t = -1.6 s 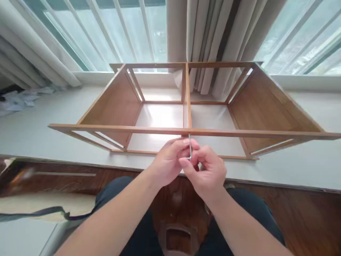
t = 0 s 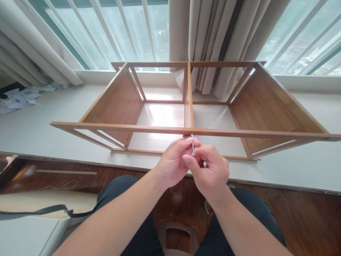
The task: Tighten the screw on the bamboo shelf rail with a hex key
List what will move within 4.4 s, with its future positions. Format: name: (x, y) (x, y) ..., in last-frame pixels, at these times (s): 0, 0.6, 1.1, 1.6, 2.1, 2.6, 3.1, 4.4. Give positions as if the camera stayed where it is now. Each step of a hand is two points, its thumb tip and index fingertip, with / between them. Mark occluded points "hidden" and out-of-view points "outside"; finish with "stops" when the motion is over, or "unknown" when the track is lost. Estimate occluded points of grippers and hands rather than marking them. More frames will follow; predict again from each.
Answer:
right hand: (186, 155)/(194, 160) (190, 154)/(195, 163) (194, 156)/(193, 163) (195, 157)/(192, 162) stops

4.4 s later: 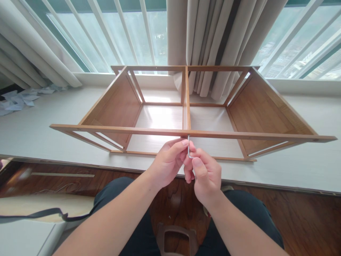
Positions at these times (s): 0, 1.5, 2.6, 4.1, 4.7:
right hand: (193, 160)/(187, 167) (185, 160)/(192, 166) (179, 158)/(189, 165) (183, 157)/(190, 166) (186, 156)/(189, 165)

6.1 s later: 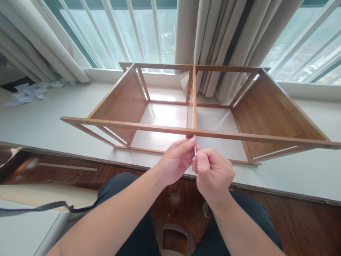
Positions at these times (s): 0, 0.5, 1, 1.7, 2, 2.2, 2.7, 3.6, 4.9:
right hand: (199, 155)/(195, 165) (200, 154)/(194, 165) (202, 154)/(190, 167) (198, 154)/(190, 168) (191, 154)/(194, 172) (191, 153)/(195, 170) (193, 152)/(202, 172) (190, 155)/(199, 171) (194, 154)/(194, 169)

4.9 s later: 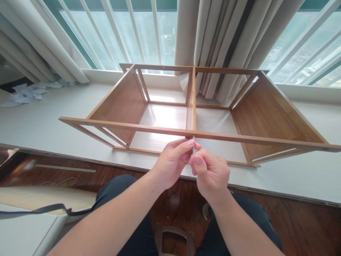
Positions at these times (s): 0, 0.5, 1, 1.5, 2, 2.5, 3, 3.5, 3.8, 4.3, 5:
right hand: (194, 157)/(194, 172) (193, 156)/(192, 168) (199, 155)/(194, 172) (199, 155)/(189, 171) (198, 154)/(187, 172) (198, 155)/(187, 173) (195, 154)/(194, 180) (199, 155)/(195, 180) (199, 155)/(189, 175) (199, 153)/(189, 174) (201, 154)/(196, 164)

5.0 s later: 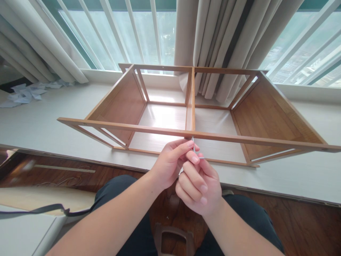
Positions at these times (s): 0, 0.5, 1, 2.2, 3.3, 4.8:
right hand: (200, 155)/(194, 165) (198, 152)/(197, 166) (195, 150)/(191, 165) (190, 157)/(191, 168) (198, 155)/(188, 171) (197, 157)/(187, 173)

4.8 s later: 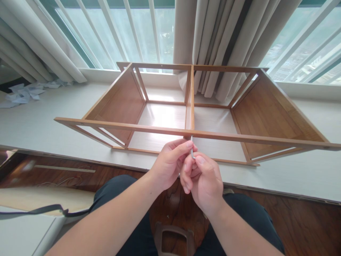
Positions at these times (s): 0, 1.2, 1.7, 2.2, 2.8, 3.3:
right hand: (197, 156)/(187, 172) (191, 153)/(194, 171) (192, 152)/(201, 175) (193, 156)/(197, 177) (197, 151)/(184, 168) (184, 153)/(189, 170)

